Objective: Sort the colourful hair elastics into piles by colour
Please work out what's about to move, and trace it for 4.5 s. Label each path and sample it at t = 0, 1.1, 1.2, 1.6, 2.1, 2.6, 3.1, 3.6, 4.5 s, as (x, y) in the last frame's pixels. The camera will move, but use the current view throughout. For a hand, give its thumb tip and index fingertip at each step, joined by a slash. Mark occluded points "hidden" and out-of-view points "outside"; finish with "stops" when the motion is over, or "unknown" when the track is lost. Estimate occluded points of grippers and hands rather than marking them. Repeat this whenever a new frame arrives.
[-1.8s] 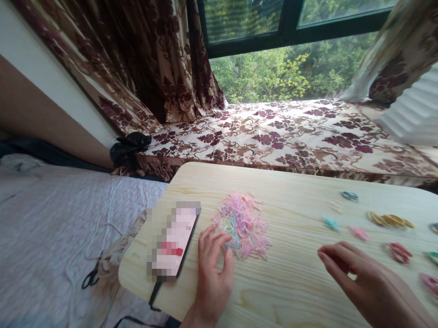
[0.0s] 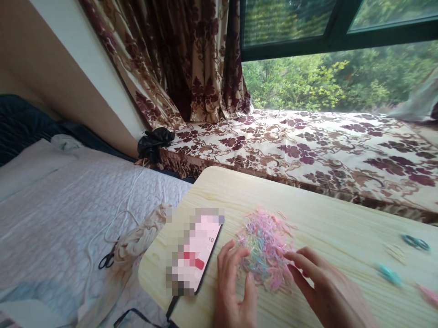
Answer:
small pink hair elastic: (288, 262) (387, 287) (406, 285) (408, 281) hidden hidden hidden hidden hidden
small pastel hair elastic: hidden hidden hidden hidden hidden hidden hidden (279, 257) (301, 267)
right hand: (288, 263)/(280, 256) (382, 292)/(378, 287) (406, 292)/(399, 288) (411, 280)/(396, 280) (385, 287)/(384, 286) (308, 279)/(303, 285) (282, 258)/(278, 260) (281, 257)/(280, 265) (308, 271)/(300, 277)

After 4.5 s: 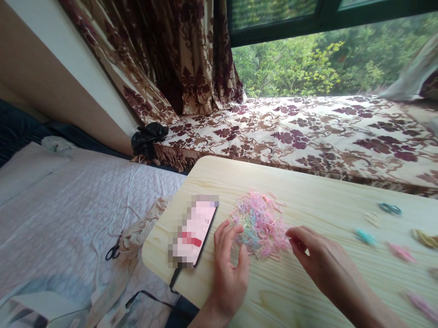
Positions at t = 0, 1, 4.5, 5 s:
small pastel hair elastic: (287, 236) (320, 245) hidden hidden
right hand: (293, 238)/(287, 244) (323, 247)/(320, 249) unknown

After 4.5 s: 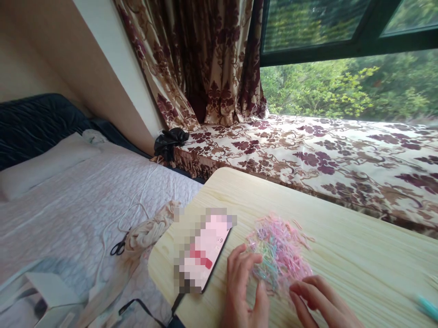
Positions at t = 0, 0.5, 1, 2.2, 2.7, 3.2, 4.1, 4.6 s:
left hand: (253, 279)/(260, 258) (257, 279)/(262, 259) (258, 278)/(261, 261) (257, 281)/(267, 270) (255, 280)/(263, 263) (255, 280)/(257, 252) stops

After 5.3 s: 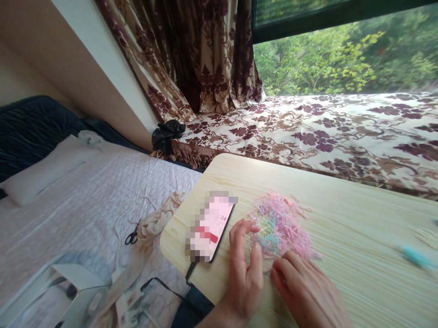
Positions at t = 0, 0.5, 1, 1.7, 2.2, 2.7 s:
small pink hair elastic: (272, 265) (352, 291) outside outside outside hidden
left hand: (253, 242)/(251, 221) (258, 242)/(252, 225) (259, 244)/(255, 227) (262, 244)/(259, 230) (257, 245)/(257, 230) (257, 245)/(260, 230)

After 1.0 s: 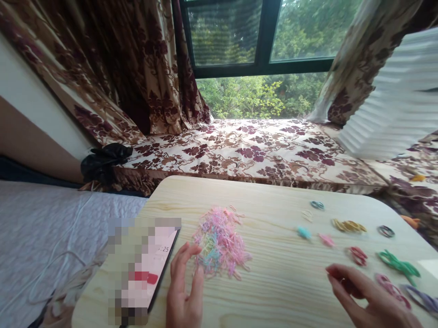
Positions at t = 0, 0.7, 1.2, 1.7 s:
small pink hair elastic: (327, 272) (334, 242) (333, 243) hidden
right hand: (327, 279)/(327, 274) (339, 245)/(336, 244) (336, 242)/(334, 244) (293, 267)/(296, 260)

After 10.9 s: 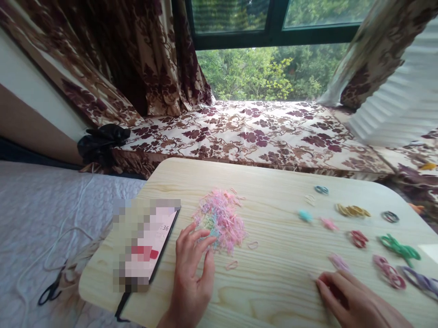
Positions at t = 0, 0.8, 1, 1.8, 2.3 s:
small pinkish-purple hair elastic: (253, 245) (253, 245) (253, 245) (256, 252) (329, 269)

